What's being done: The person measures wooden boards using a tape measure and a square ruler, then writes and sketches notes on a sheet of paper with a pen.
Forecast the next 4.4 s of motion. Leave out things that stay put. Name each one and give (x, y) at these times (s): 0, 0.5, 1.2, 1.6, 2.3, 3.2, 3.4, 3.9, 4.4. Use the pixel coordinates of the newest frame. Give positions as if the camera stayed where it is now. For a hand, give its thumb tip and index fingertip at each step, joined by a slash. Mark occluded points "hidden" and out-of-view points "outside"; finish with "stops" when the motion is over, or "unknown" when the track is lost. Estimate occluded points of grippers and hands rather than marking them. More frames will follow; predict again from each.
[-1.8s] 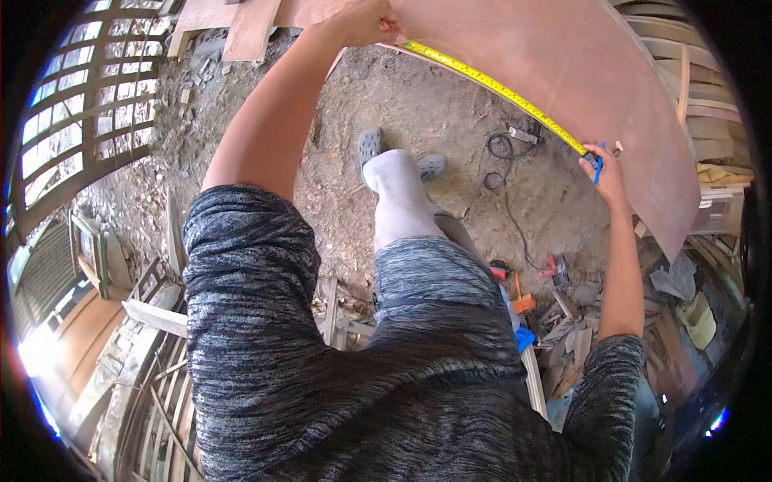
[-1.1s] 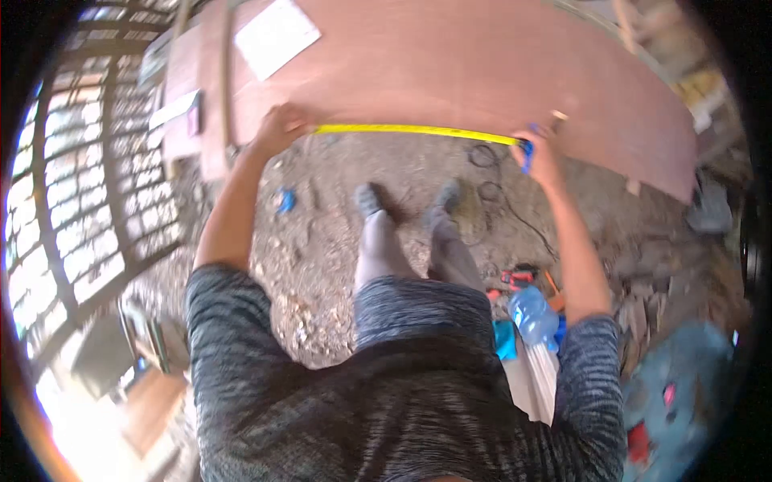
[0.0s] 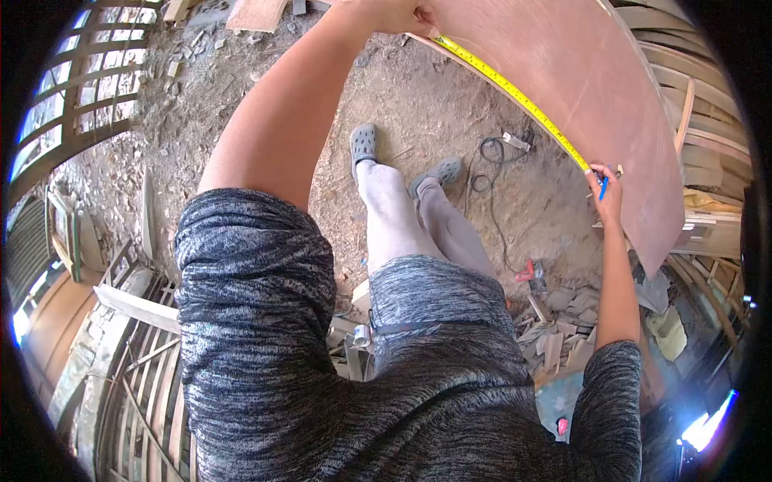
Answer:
black tape measure with yellow blade: (596, 176) (597, 175) (583, 172) (630, 239) (643, 261) (638, 250) (638, 249) (638, 255) (596, 233)
blue pen: (603, 187) (604, 187) (609, 191) (643, 254) (646, 268) (643, 262) (644, 262) (645, 267) (637, 268)
left hand: (431, 34)/(427, 26) (431, 33)/(426, 24) (396, 24)/(403, 10) (424, 29)/(425, 22) (413, 30)/(435, 18) (443, 39)/(447, 29) (445, 41)/(449, 31) (446, 37)/(447, 25) (621, 252)/(621, 236)
right hand: (588, 173)/(592, 170) (588, 172)/(592, 168) (604, 184)/(608, 179) (641, 248)/(645, 244) (643, 261)/(646, 259) (640, 257)/(645, 256) (641, 257)/(645, 256) (643, 261)/(648, 259) (635, 263)/(642, 248)

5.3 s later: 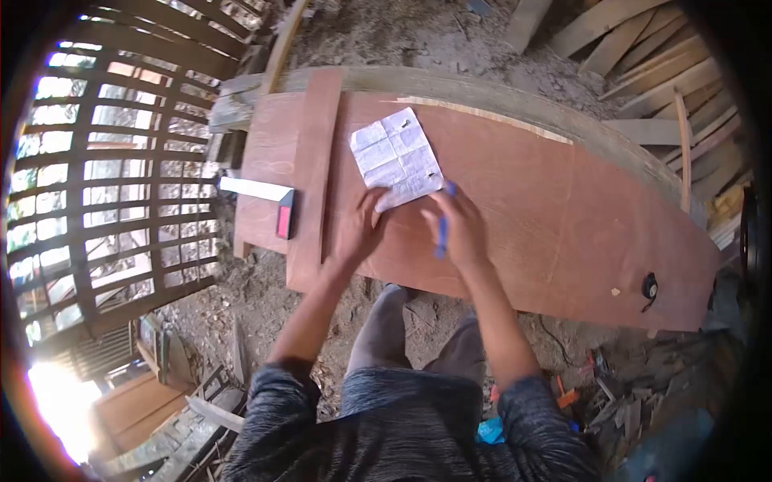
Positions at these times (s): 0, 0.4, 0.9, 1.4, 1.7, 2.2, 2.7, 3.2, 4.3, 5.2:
blue pen: (445, 222) (471, 230) (439, 195) (534, 202) (533, 205) (548, 228) (514, 236) (504, 238) stops
creased sheet of note paper: (396, 158) (400, 158) (392, 156) (477, 227) (480, 235) stops
left hand: (390, 211)/(387, 192) (396, 170)/(393, 147) (371, 154)/(361, 134) (409, 188)/(396, 146) (444, 208)/(433, 161) (485, 214)/(466, 158) (477, 205)/(466, 161) stops
right hand: (434, 214)/(441, 195) (454, 222)/(460, 211) (434, 185)/(442, 179) (523, 198)/(524, 197) (526, 201)/(526, 196) (529, 204)/(532, 195) (497, 216)/(499, 209) (485, 215)/(495, 221) stops

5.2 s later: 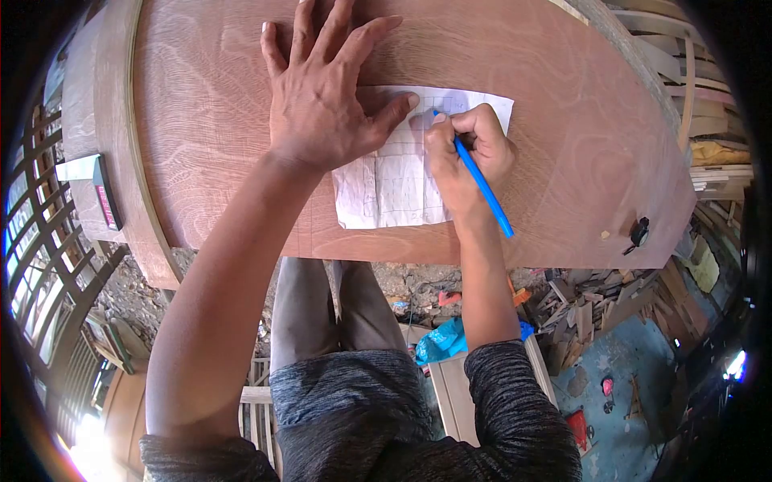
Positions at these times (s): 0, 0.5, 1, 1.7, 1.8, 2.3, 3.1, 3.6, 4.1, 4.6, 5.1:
blue pen: (474, 174) (474, 175) (478, 176) (478, 176) (478, 171) (476, 172) (479, 172) (473, 172) (471, 170) (472, 172) (566, 232)
right hand: (432, 118)/(455, 139) (434, 119)/(457, 139) (438, 118)/(459, 139) (442, 118)/(461, 138) (440, 115)/(460, 136) (439, 116)/(455, 132) (444, 115)/(461, 136) (431, 117)/(454, 136) (427, 117)/(451, 136) (429, 118)/(452, 136) (574, 186)/(577, 187)

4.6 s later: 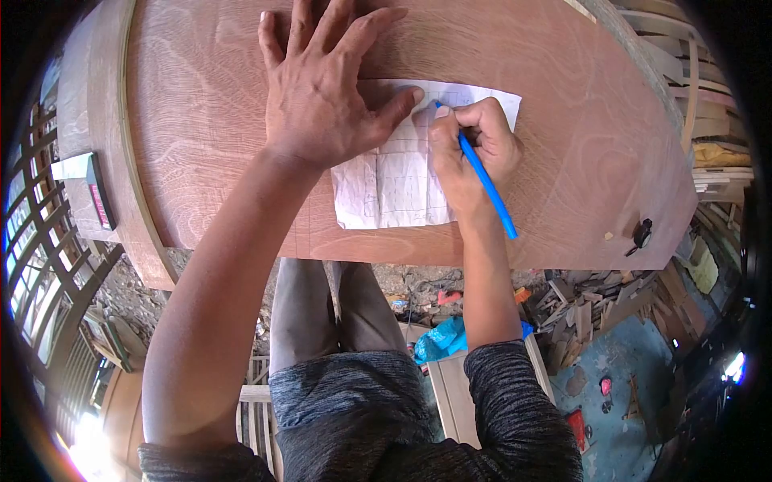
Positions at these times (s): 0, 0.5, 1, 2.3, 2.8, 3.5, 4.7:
blue pen: (478, 170) (573, 234) (583, 244) stops
left hand: (406, 92)/(391, 9) (408, 93)/(392, 14) (408, 72)/(404, 11) (377, 52)/(396, 10) unknown
right hand: (433, 113)/(457, 132) (583, 186)/(586, 187) (596, 212)/(596, 205) stops

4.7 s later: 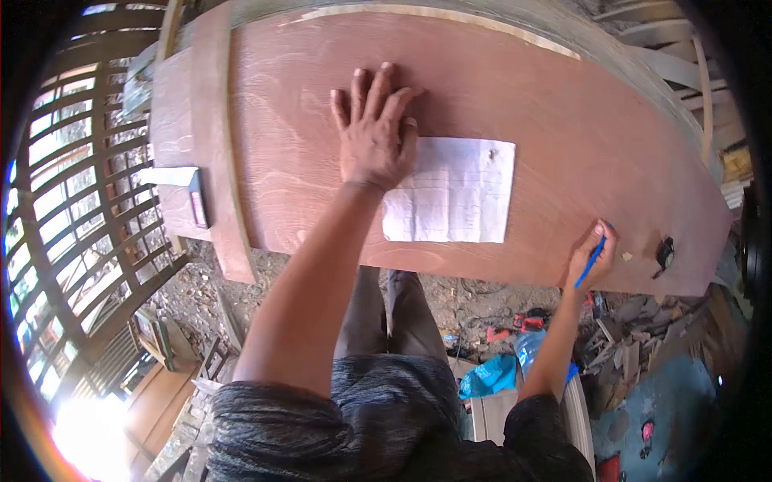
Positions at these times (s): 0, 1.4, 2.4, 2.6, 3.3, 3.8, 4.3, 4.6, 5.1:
blue pen: (591, 261) (591, 259) (590, 260) (590, 260) (590, 261) (437, 260) (490, 248) (502, 250) (438, 277)
creased sheet of note paper: (449, 190) (449, 190) (449, 190) (449, 190) (449, 190) (452, 187) (502, 177) (518, 161) (504, 170)
left hand: (407, 121)/(412, 88) (406, 124)/(413, 90) (405, 126)/(412, 90) (405, 124)/(412, 89) (406, 124)/(413, 90) (408, 121)/(415, 90) (409, 120)/(415, 89) (402, 145)/(401, 102) (351, 348)/(338, 323)
right hand: (599, 225)/(599, 221) (599, 225)/(600, 221) (599, 225)/(600, 220) (598, 225)/(601, 220) (600, 226)/(601, 223) (424, 240)/(429, 217) (477, 223)/(488, 204) (499, 214)/(505, 194) (443, 244)/(434, 215)

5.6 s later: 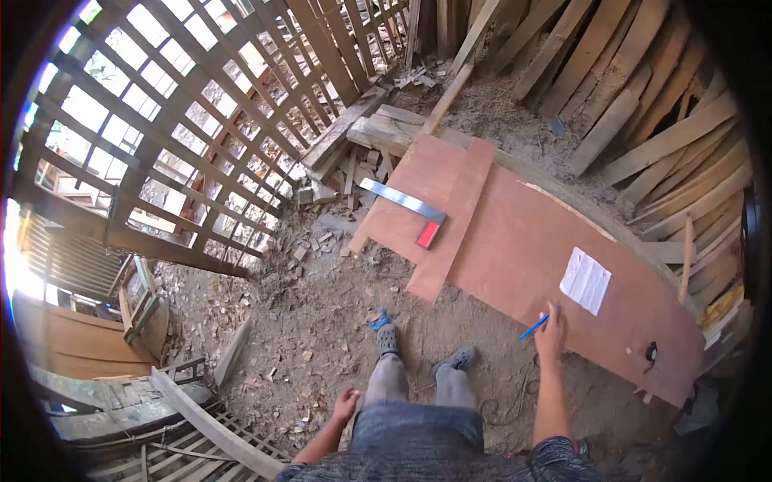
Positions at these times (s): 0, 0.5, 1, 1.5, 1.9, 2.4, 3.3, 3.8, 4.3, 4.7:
blue pen: (536, 325) (486, 342) (430, 356) (375, 366) (385, 364) (378, 365) (379, 356) (379, 356) (392, 348) (381, 349)
left hand: (359, 391)/(355, 387) (322, 344)/(327, 354) (450, 469)/(465, 448) (420, 451)/(430, 436) outside outside outside/(405, 480) (396, 472)/(407, 469) (406, 468)/(431, 465) outside
right hand: (543, 317)/(551, 304) (471, 444)/(475, 442) (430, 368)/(437, 360) (372, 370)/(379, 362) (389, 365)/(393, 357) (381, 366)/(387, 359) (382, 358)/(387, 354) (384, 357)/(389, 355) (399, 352)/(402, 346) (387, 352)/(392, 347)

